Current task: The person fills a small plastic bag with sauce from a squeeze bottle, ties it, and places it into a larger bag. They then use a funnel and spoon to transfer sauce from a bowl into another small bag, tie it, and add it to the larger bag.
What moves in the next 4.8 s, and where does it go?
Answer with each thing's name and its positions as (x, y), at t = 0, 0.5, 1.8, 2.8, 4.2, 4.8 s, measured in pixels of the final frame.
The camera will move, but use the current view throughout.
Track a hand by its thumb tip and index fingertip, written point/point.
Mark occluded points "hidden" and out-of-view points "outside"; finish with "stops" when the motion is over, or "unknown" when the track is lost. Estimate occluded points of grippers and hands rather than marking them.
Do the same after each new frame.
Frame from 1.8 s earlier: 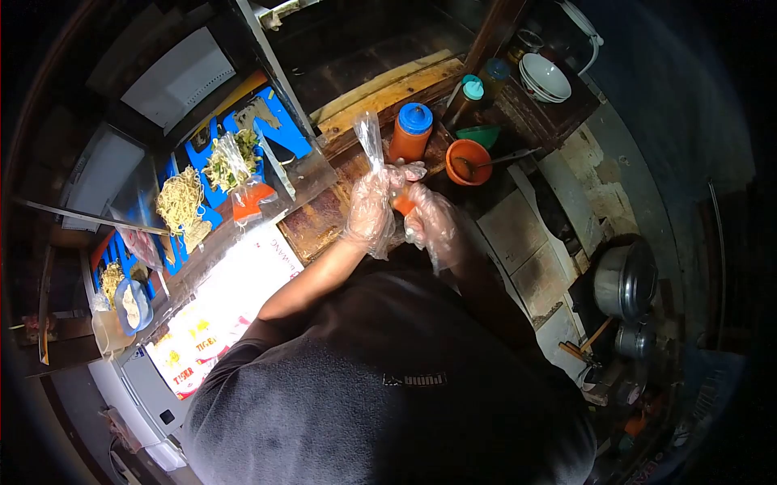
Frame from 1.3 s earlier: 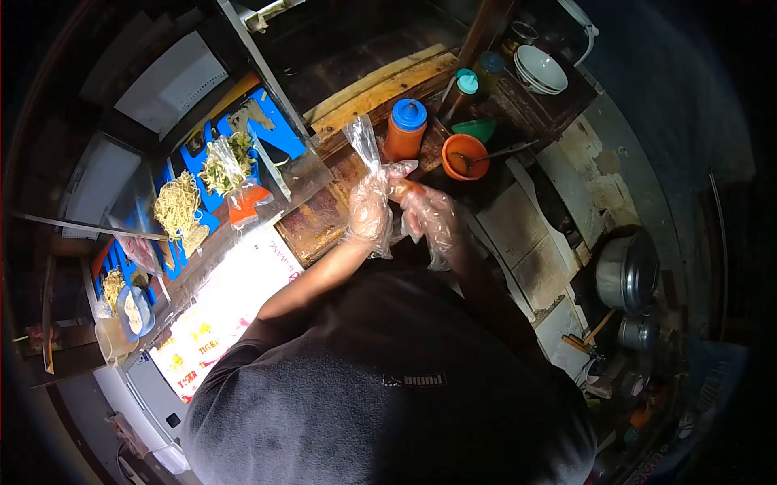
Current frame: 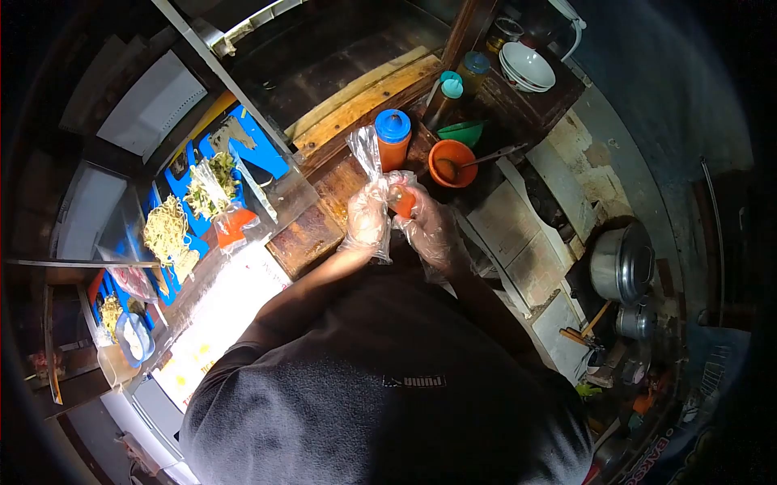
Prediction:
small clear bag of orange sauce: (401, 200) (398, 218) (421, 248) (407, 250) (421, 230) (411, 241)
left hand: (384, 185)/(398, 179) (380, 199)/(400, 201) (416, 211)/(423, 222) (415, 235)/(426, 238) (428, 243)/(434, 239) (421, 253)/(429, 245)
right hand: (403, 220)/(408, 186) (409, 225)/(392, 230) (451, 213)/(435, 201) (431, 229)/(425, 225) (433, 240)/(432, 227) (424, 248)/(417, 240)

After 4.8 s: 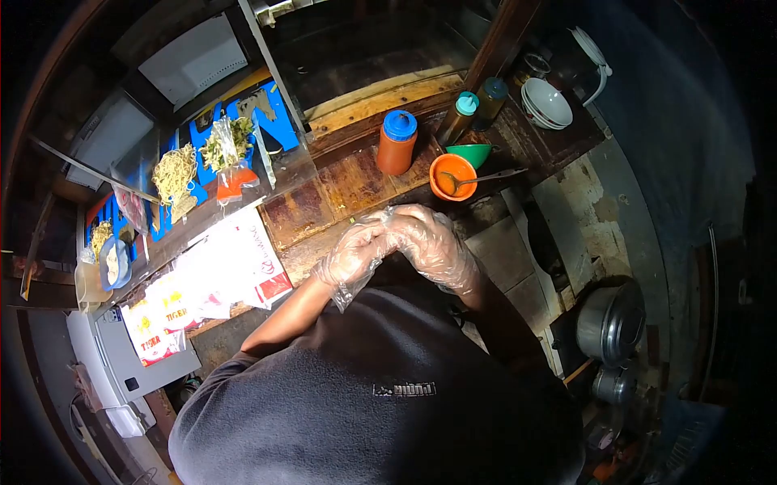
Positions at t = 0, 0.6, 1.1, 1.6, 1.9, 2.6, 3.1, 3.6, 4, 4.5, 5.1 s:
small clear bag of orange sauce: (387, 226) (384, 220) (396, 217) (403, 237) (400, 236) (382, 256) (387, 252) stops
left hand: (394, 239)/(405, 236) (393, 235)/(384, 226) (398, 228)/(389, 217) (398, 242)/(397, 229) (394, 241)/(392, 230) (392, 226)/(400, 228) (393, 226)/(400, 223) (393, 226)/(397, 219) (392, 220)/(391, 223) (387, 227)/(385, 232) (388, 221)/(391, 228)
right hand: (398, 235)/(392, 223) (393, 222)/(392, 214) (405, 219)/(401, 217) (406, 228)/(403, 235) (409, 235)/(407, 222) (407, 232)/(410, 223) (398, 232)/(401, 225) (397, 233)/(402, 228) (400, 227)/(408, 221) (427, 206)/(432, 203) (406, 214)/(406, 211)

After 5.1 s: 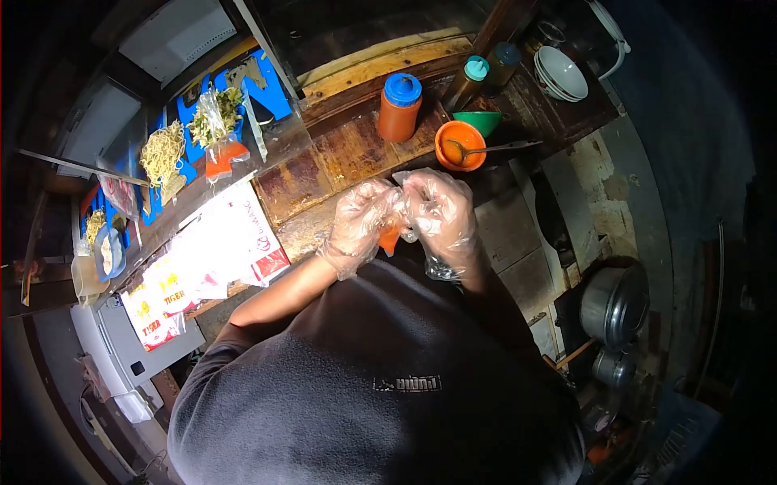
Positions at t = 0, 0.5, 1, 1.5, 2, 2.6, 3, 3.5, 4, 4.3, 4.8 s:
small clear bag of orange sauce: (390, 235) (392, 231) (395, 229) (419, 174) (391, 182) (379, 189) (381, 198) (383, 187) (378, 179) (377, 185) (387, 163)
left hand: (389, 196)/(393, 203) (396, 196)/(402, 194) (407, 193)/(412, 194) (420, 166)/(423, 166) (400, 159)/(405, 142) (381, 155)/(391, 159) (380, 169)/(391, 172) (388, 163)/(395, 159) (385, 154)/(398, 155) (384, 164)/(396, 169) (389, 140)/(404, 140)
right hand: (409, 189)/(410, 185) (418, 184)/(421, 176) (423, 171)/(430, 169) (425, 142)/(421, 160) (418, 131)/(410, 145) (404, 133)/(402, 137) (407, 130)/(417, 143) (410, 146)/(412, 150) (422, 114)/(411, 123) (421, 109)/(410, 118) (413, 121)/(409, 113)

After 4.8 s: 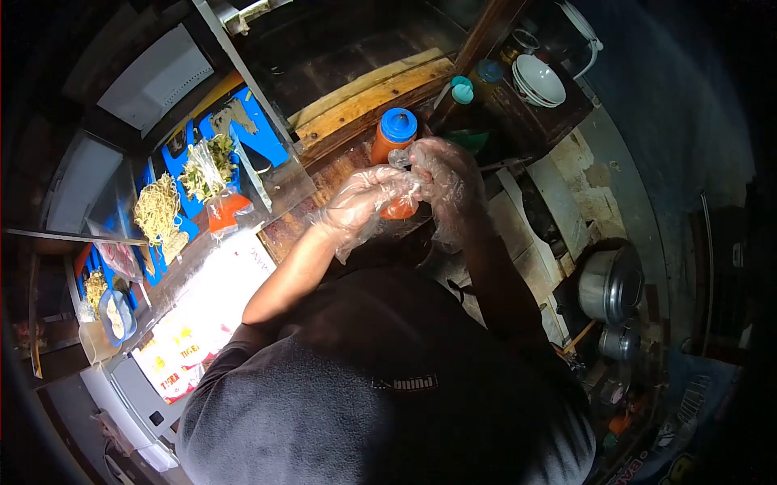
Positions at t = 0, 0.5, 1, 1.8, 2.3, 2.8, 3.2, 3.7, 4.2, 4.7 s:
small clear bag of orange sauce: (399, 206) (402, 217) (392, 217) (396, 205) (405, 208) (360, 212) (268, 190) (229, 201) (239, 188) (216, 209)
left hand: (401, 186)/(413, 182) (403, 189)/(415, 198) (396, 191)/(408, 193) (396, 220)/(397, 197) (381, 224)/(386, 219) (331, 239)/(331, 225) (214, 237)/(195, 222) (215, 222)/(210, 208) (201, 224)/(190, 205) (205, 226)/(193, 197)
right hand: (419, 162)/(413, 154) (421, 144)/(415, 149) (419, 149)/(410, 158) (409, 207)/(407, 189) (409, 214)/(416, 183) (366, 206)/(361, 183) (264, 202)/(264, 169) (232, 196)/(234, 191) (246, 193)/(247, 176) (215, 228)/(211, 182)

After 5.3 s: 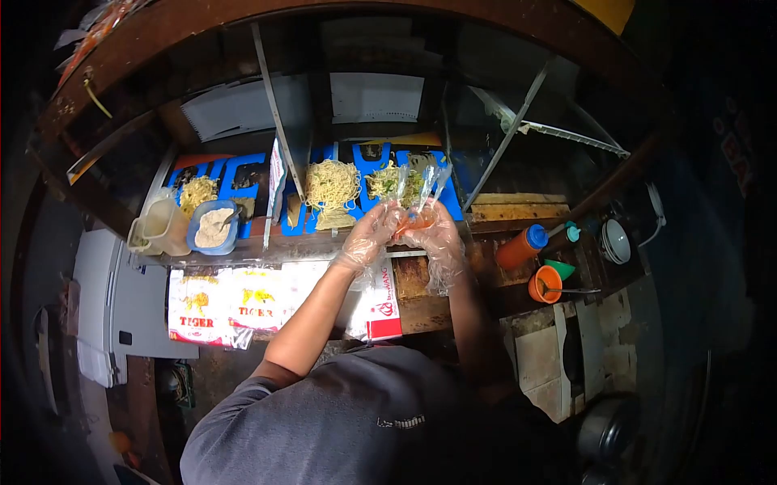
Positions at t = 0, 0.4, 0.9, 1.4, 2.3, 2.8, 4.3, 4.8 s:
small clear bag of orange sauce: (420, 221) (413, 253) (340, 322) (235, 370) (147, 394) (96, 353) (55, 308) (61, 306)
pair of tied sauce bags: (403, 222) (395, 255) (331, 328) (232, 376) (157, 400) (103, 361) (58, 314) (64, 312)
left hand: (397, 224)/(396, 204) (392, 260)/(382, 232) (327, 338)/(310, 315) (235, 391)/(209, 366) (150, 409)/(143, 399) (92, 363)/(94, 357) (58, 316)/(57, 311) (63, 315)/(62, 313)
right hand: (410, 231)/(420, 197) (402, 264)/(405, 233) (343, 332)/(334, 300) (241, 372)/(230, 345) (154, 403)/(142, 381) (102, 360)/(93, 345) (58, 313)/(55, 302) (64, 312)/(61, 303)

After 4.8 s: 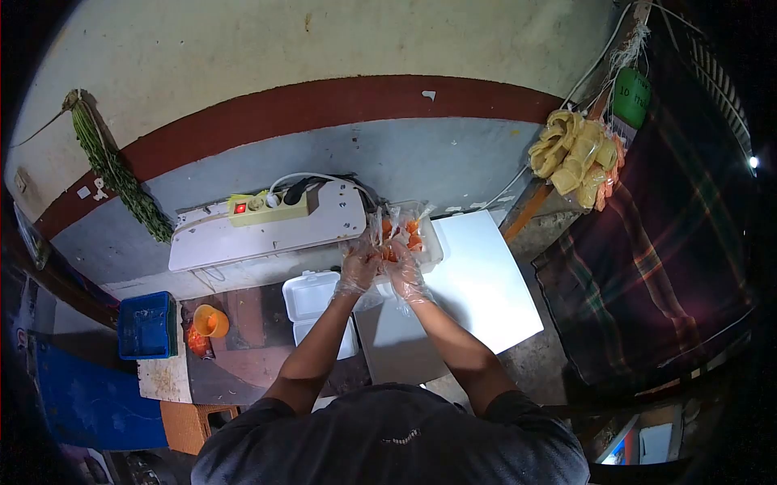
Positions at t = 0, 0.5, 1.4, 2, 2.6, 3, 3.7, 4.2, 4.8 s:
pair of tied sauce bags: (378, 252) (375, 264) (379, 269) hidden hidden hidden hidden hidden hidden
left hand: (375, 257)/(375, 249) (375, 263)/(373, 245) (379, 286)/(375, 262) (456, 342)/(456, 316) outside outside unknown
right hand: (383, 262)/(390, 241) (390, 269)/(387, 250) (394, 289)/(398, 271) (460, 366)/(470, 352) outside outside unknown

